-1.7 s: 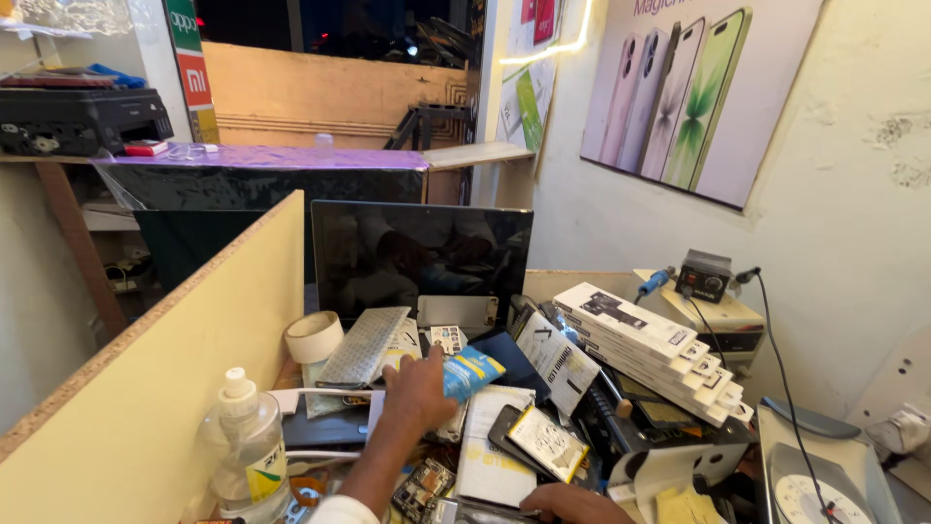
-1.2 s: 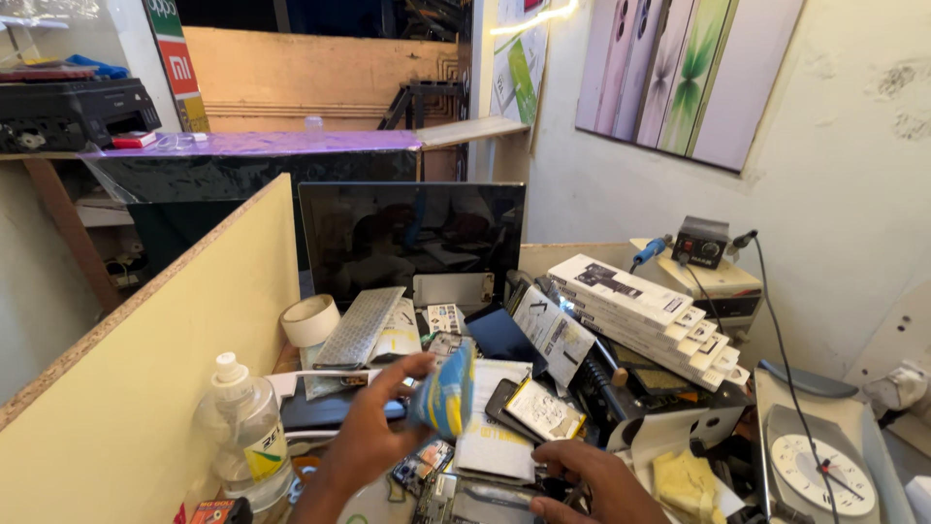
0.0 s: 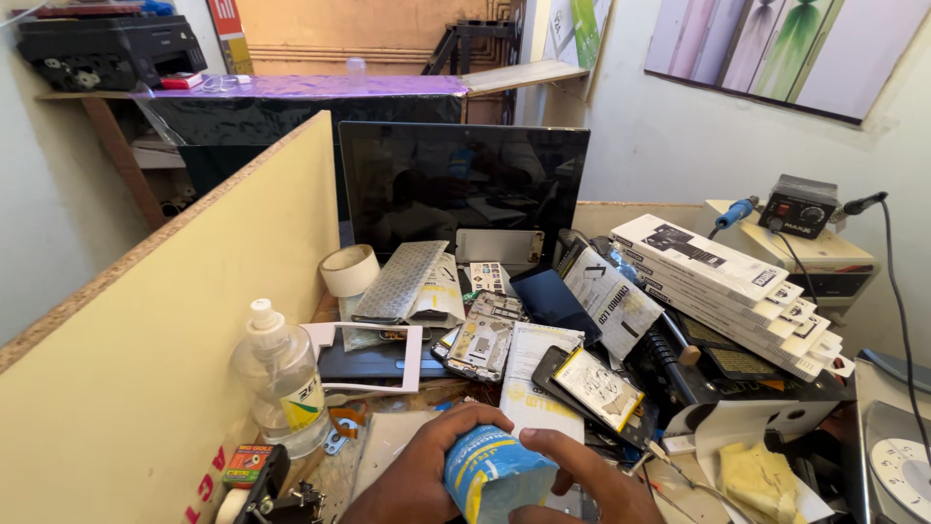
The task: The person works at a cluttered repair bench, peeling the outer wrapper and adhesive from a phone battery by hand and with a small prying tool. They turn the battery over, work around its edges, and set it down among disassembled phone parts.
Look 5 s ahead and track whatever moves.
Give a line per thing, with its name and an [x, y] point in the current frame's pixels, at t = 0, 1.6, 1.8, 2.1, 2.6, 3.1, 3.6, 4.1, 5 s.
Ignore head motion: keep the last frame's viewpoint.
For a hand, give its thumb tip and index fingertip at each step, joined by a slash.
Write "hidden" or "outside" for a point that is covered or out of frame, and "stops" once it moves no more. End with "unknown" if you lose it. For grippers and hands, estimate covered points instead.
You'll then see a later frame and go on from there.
blue JRP battery pouch: [495, 477] [508, 448] [508, 442] [523, 449] [519, 421] [494, 410] [510, 439] [514, 461] [429, 366]
left hand: [494, 508]/[507, 435] [488, 450]/[501, 419] [486, 440]/[501, 414] [490, 466]/[505, 418] [445, 383]/[451, 412] [413, 372]/[425, 409] [428, 383]/[457, 407] [435, 399]/[461, 428] [520, 401]/[502, 335]
right hand: outside/[530, 446] [561, 497]/[555, 482] unknown

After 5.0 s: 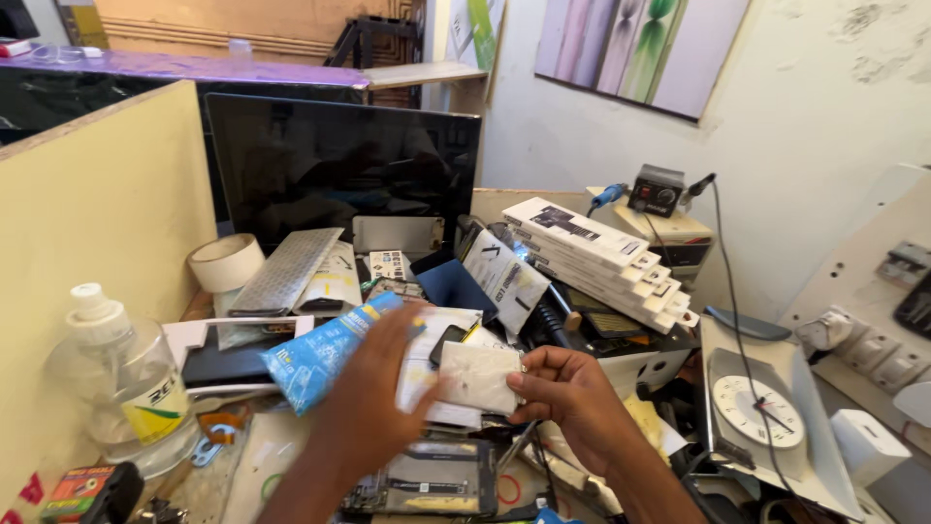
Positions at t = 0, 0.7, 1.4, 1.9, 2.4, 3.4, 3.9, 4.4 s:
plain silver-white battery cell: [479, 377] [454, 415] [452, 419] [415, 414] [418, 430] [411, 443] stops
worn Oppo battery with yellow edges: [487, 341] [487, 341] [487, 341] [487, 341] [487, 364] [461, 377] [473, 384] [470, 382]
left hand: [428, 374]/[405, 309] [453, 420]/[452, 397] [450, 426]/[449, 402] [425, 391]/[425, 368] [429, 398]/[421, 384] [440, 392]/[439, 374] [426, 381]/[441, 388] [428, 373]/[441, 376]
right hand: [516, 377]/[519, 374] [499, 412]/[491, 386] [498, 413]/[490, 379] [526, 382]/[529, 359] [490, 403]/[505, 327] [493, 394]/[483, 362] [495, 380]/[492, 337] [497, 377]/[492, 348]

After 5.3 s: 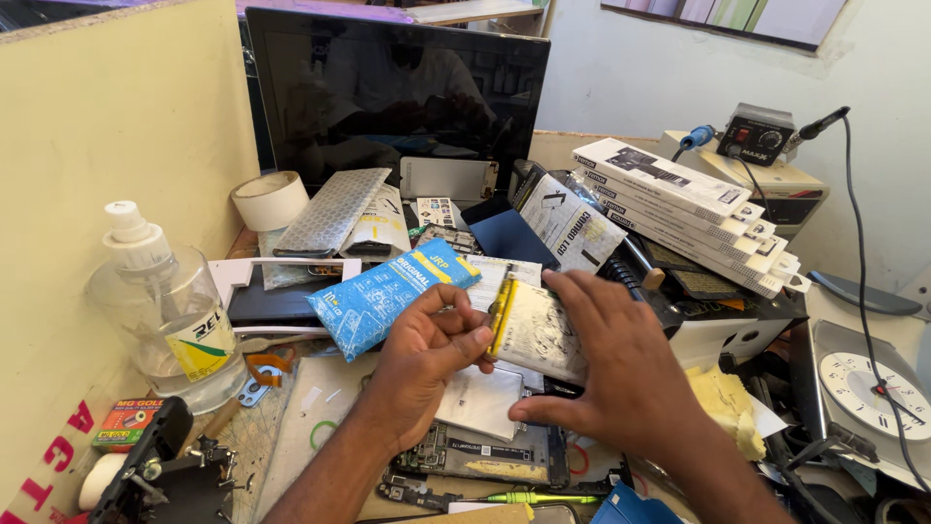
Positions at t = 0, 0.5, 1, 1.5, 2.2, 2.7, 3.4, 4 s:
worn Oppo battery with yellow edges: [540, 329] [526, 361] [524, 362] [531, 360] [541, 351] [529, 364] [552, 338] [564, 331]
left hand: [489, 334]/[476, 316] [542, 378]/[542, 364] [539, 378]/[539, 367] [531, 347]/[540, 365] [503, 346]/[504, 334] [497, 339]/[492, 336] [501, 371]/[488, 365] [506, 359]/[469, 375]
right hand: [522, 395]/[554, 287] [527, 394]/[560, 345] [522, 399]/[560, 349] [520, 396]/[558, 339] [542, 397]/[558, 324] [542, 408]/[541, 333] [547, 377]/[567, 312] [550, 367]/[574, 301]

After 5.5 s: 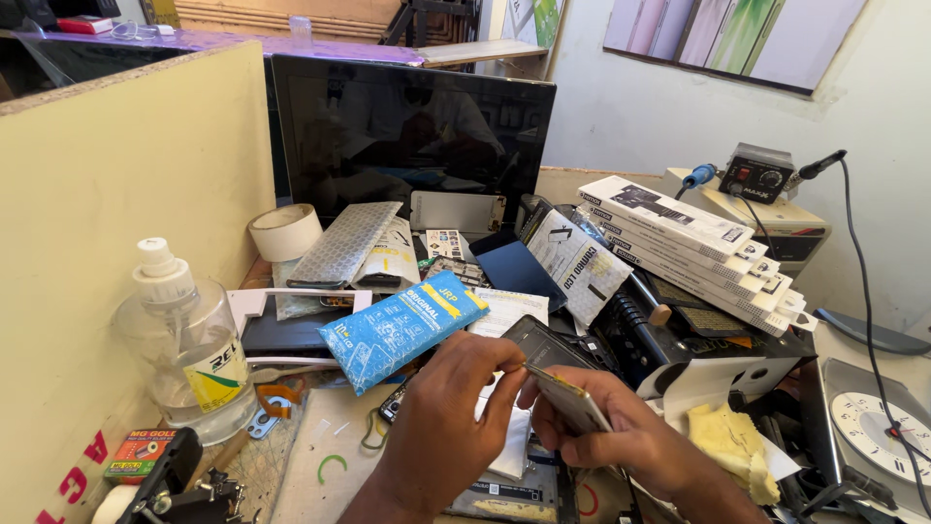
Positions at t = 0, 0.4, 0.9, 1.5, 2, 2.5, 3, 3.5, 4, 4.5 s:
worn Oppo battery with yellow edges: [569, 402] [584, 414] [595, 425] [601, 404] [599, 403] [578, 412] [547, 414] [544, 417] [553, 397] [563, 418]
left hand: [519, 377]/[508, 360] [522, 374]/[503, 354] [482, 349]/[479, 337] [495, 366]/[481, 355] [485, 356]/[463, 339] [468, 355]/[460, 340] [496, 379]/[493, 360] [499, 389]/[492, 391] [518, 407]/[509, 413] [495, 374]/[487, 364]
right hand: [579, 460]/[530, 409] [597, 441]/[534, 414] [611, 420]/[525, 440] [616, 412]/[534, 408] [612, 420]/[534, 404] [583, 434]/[509, 413] [540, 436]/[504, 400] [540, 443]/[510, 422] [555, 402]/[525, 382] [562, 428]/[517, 403]

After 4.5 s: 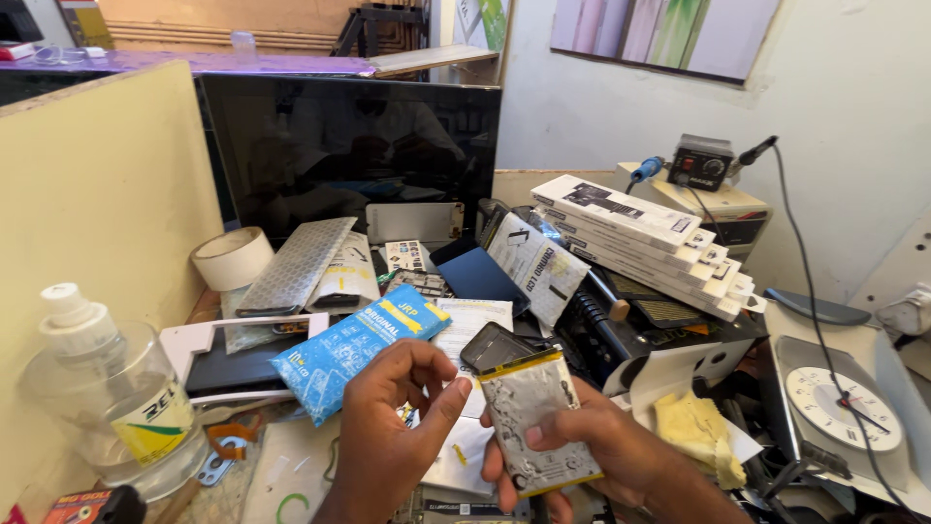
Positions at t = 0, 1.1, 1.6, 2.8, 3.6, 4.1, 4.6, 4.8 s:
worn Oppo battery with yellow edges: [540, 422] [531, 413] [506, 419] [513, 447] [523, 449] [525, 449] [504, 417] [514, 396]
left hand: [467, 384]/[458, 375] [484, 395]/[496, 402] [479, 399]/[484, 407] [512, 421]/[515, 422] [509, 425]/[515, 427] [510, 423]/[519, 427] [470, 381]/[484, 391] [480, 387]/[493, 388]
right hand: [539, 433]/[493, 411] [534, 432]/[518, 361] [519, 468]/[489, 370] [530, 415]/[532, 402] [529, 412]/[536, 407] [525, 408]/[534, 420] [511, 476]/[500, 368] [510, 456]/[510, 353]

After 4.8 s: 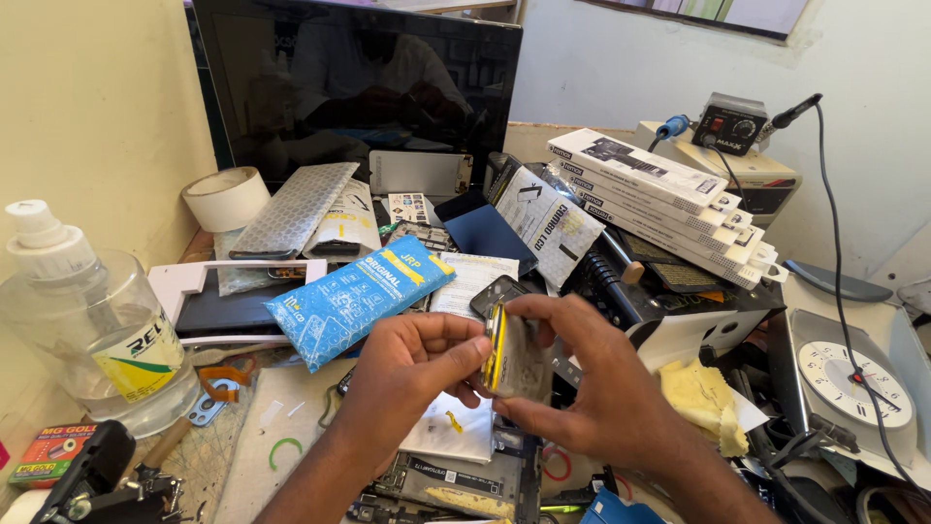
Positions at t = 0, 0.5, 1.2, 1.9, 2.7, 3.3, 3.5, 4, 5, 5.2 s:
worn Oppo battery with yellow edges: [514, 354] [535, 346] [531, 355] [541, 346] [540, 337] [547, 338] [544, 337] [542, 339] [538, 345] [530, 346]
left hand: [479, 343]/[492, 345] [483, 373]/[492, 337] [487, 371]/[488, 343] [491, 364]/[486, 355] [472, 400]/[465, 385] [493, 348]/[471, 347] [487, 342]/[474, 336] [467, 322]/[469, 322] [453, 315]/[438, 329] [456, 325]/[427, 327]
right hand: [506, 413]/[512, 311] [518, 397]/[522, 303] [517, 405]/[515, 314] [524, 389]/[532, 298] [523, 379]/[543, 294] [520, 377]/[547, 288] [520, 381]/[546, 290] [518, 384]/[543, 294] [516, 390]/[538, 296] [514, 395]/[531, 298]

